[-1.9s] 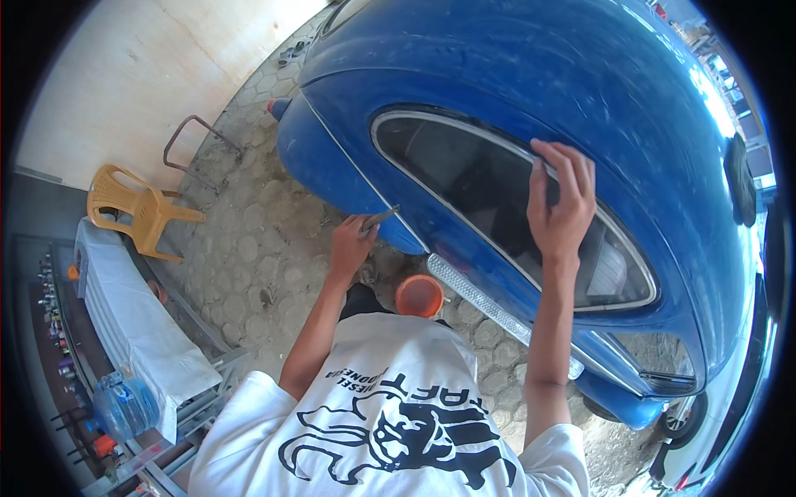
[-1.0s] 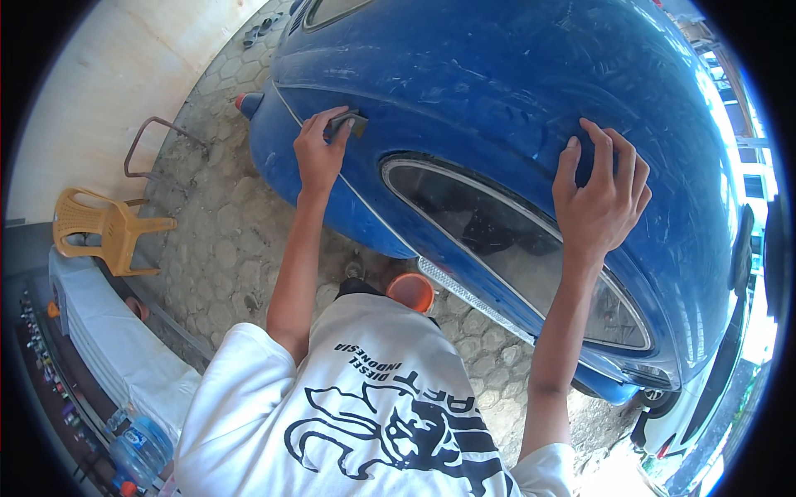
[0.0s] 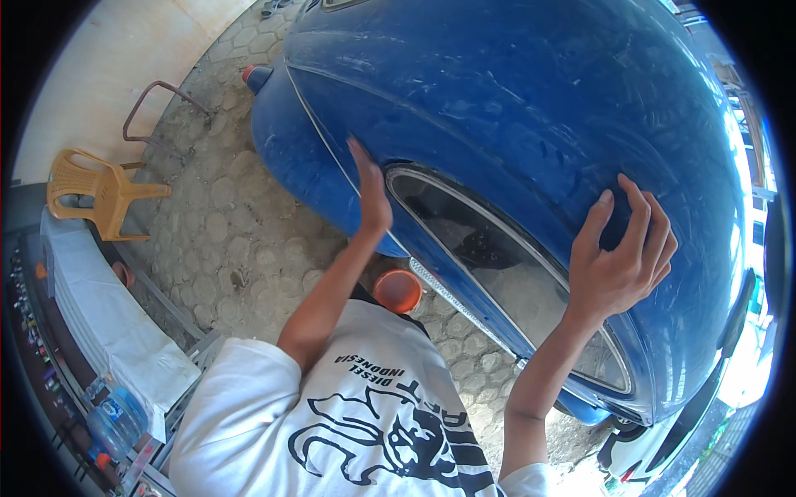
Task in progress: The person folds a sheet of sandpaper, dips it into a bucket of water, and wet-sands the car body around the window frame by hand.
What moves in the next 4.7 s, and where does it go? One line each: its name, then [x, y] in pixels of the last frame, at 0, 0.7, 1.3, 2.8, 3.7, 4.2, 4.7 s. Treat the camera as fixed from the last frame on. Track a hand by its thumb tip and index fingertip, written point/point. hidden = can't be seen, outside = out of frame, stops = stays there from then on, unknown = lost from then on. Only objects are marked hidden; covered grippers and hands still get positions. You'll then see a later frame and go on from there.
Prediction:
gray sandpaper sheet: [340, 120] [338, 112] [345, 139] hidden hidden hidden [361, 117]
left hand: [371, 163]/[353, 141] [372, 148]/[351, 124] [341, 135]/[337, 125] [311, 110]/[309, 104] [326, 115]/[314, 106] [334, 111]/[320, 104] [373, 126]/[349, 102]
right hand: [614, 197]/[621, 185] [518, 187]/[553, 206] [524, 186]/[557, 211] unknown

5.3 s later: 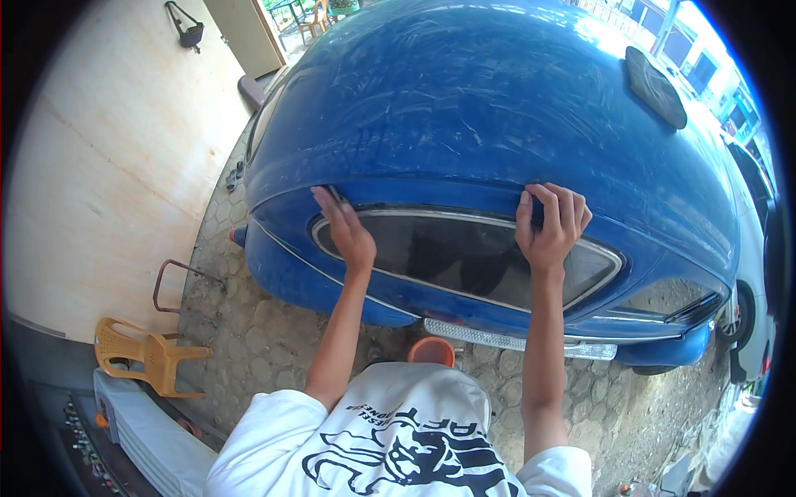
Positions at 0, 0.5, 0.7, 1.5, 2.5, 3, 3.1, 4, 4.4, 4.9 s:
gray sandpaper sheet: [336, 198] [363, 201] [359, 214] [396, 283] [379, 307] [380, 304] [378, 306] [387, 316] [389, 314] [396, 309]
left hand: [346, 205]/[322, 188] [370, 209]/[340, 188] [368, 221]/[358, 209] [379, 277]/[386, 259] [375, 298]/[385, 290] [369, 293]/[375, 287] [374, 294]/[376, 286] [375, 301]/[382, 287] [359, 295]/[362, 293] [381, 309]/[374, 289]
right hand: [530, 194]/[533, 190] [531, 199]/[532, 189] [532, 198]/[532, 187] [421, 277]/[428, 265] [396, 320]/[395, 284] [426, 310]/[420, 290] [413, 318]/[411, 288] [414, 309]/[411, 293] [427, 310]/[412, 304] [411, 314]/[419, 283]

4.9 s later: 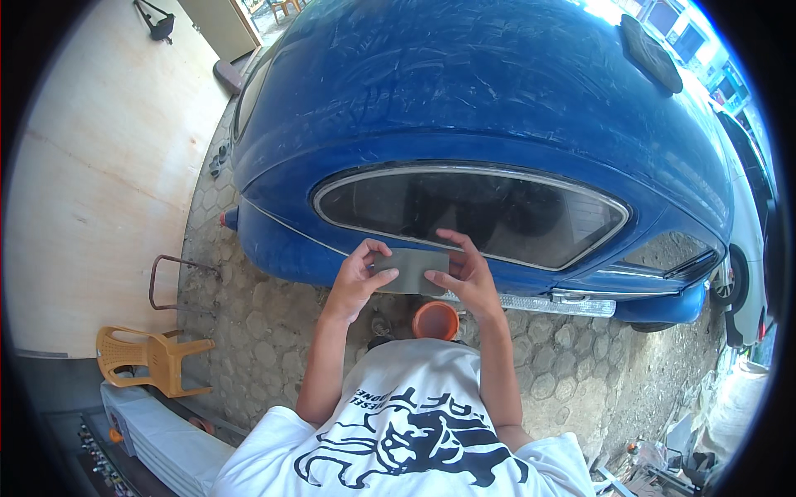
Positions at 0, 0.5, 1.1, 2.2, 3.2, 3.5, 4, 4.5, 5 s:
gray sandpaper sheet: [412, 271] [430, 271] [436, 274] [636, 212] [580, 256] [572, 263] [581, 246] [586, 247] [578, 259]
left hand: [396, 273]/[386, 253] [417, 279]/[412, 246] [420, 280]/[421, 262] [526, 142]/[523, 139] [514, 134]/[505, 131] [518, 132]/[510, 128] [510, 134]/[502, 131] [512, 133]/[503, 130] [523, 132]/[514, 130]
right hand: [429, 275]/[433, 242] [442, 274]/[451, 237] [441, 274]/[446, 258] [613, 222]/[637, 211] [555, 268]/[572, 250] [550, 272]/[563, 251] [556, 262]/[572, 239] [558, 265]/[575, 240] [555, 273]/[569, 252]

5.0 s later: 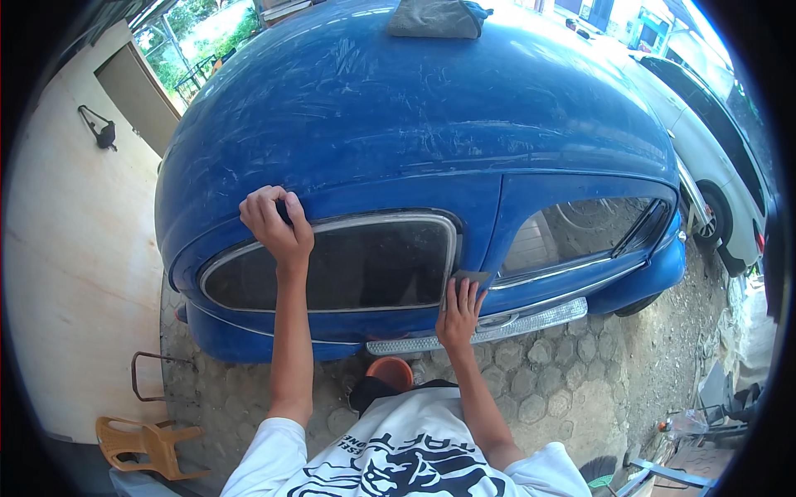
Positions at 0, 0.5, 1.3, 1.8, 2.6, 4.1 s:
gray sandpaper sheet: [469, 282] [464, 281] [465, 270] [463, 267] hidden [474, 246]
right hand: [448, 306]/[454, 279] [440, 304]/[445, 276] [445, 297]/[454, 270] [451, 287]/[467, 259] unknown

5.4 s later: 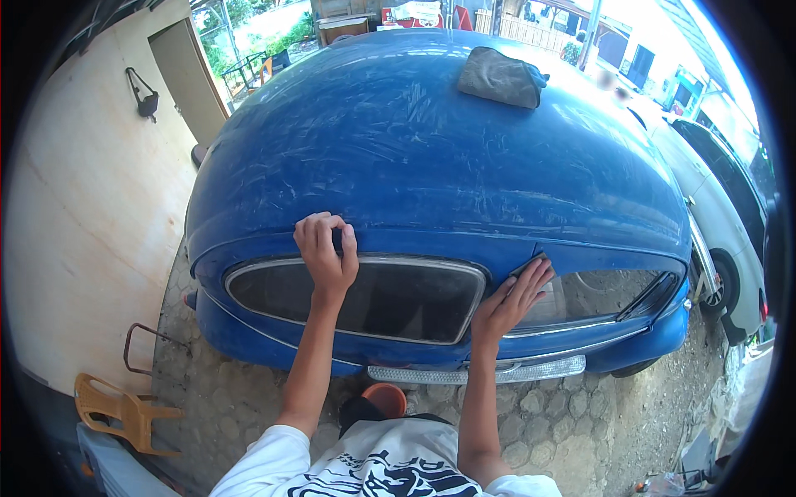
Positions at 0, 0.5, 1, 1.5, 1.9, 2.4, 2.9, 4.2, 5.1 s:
gray sandpaper sheet: [527, 267] [484, 269] [437, 257] [372, 257] [357, 259] [360, 255] [365, 259] [263, 261] [223, 269]
left hand: [346, 227]/[341, 225] [361, 238]/[356, 230] [333, 282]/[342, 277] [323, 295]/[330, 283] [339, 281]/[336, 265] [333, 257]/[326, 248] [392, 279]/[383, 248] [285, 268]/[260, 248] [231, 269]/[219, 268]
right hand: [506, 278]/[531, 258] [457, 283]/[484, 261] [408, 274]/[435, 249] [346, 274]/[373, 245] [371, 282]/[372, 255] [482, 192]/[477, 186] [483, 218]/[482, 220] [393, 227]/[401, 231] [407, 222]/[417, 226]

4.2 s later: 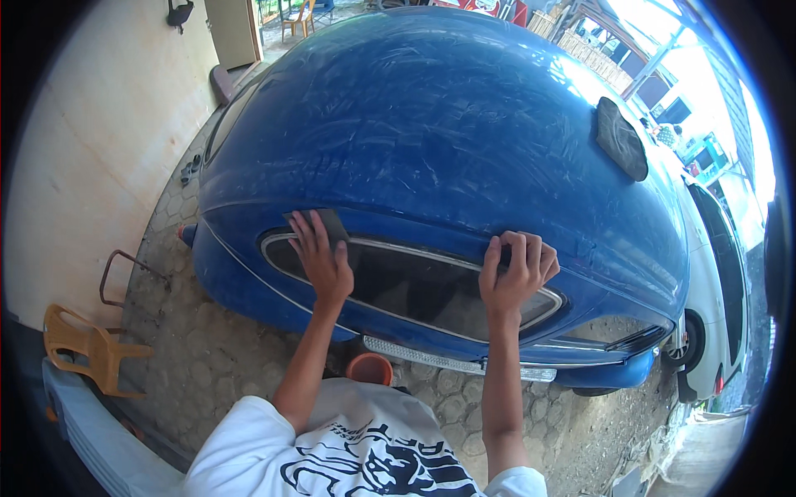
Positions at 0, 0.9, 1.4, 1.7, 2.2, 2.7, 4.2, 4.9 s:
gray sandpaper sheet: [323, 226] [259, 221] [267, 217] [243, 223] [245, 223] [250, 235] [245, 288] [264, 342]
left hand: [352, 241]/[321, 210] [273, 225]/[251, 218] [273, 218]/[253, 213] [248, 226]/[234, 222] [248, 229]/[234, 220] [262, 245]/[248, 231] [229, 283]/[232, 276] [252, 335]/[256, 325]
right hand: [502, 239]/[507, 244] [514, 238]/[519, 243] [517, 227]/[521, 234] [348, 212]/[363, 207] [326, 213]/[354, 216] [337, 213]/[364, 217] [311, 200]/[339, 206] [265, 345]/[268, 341]

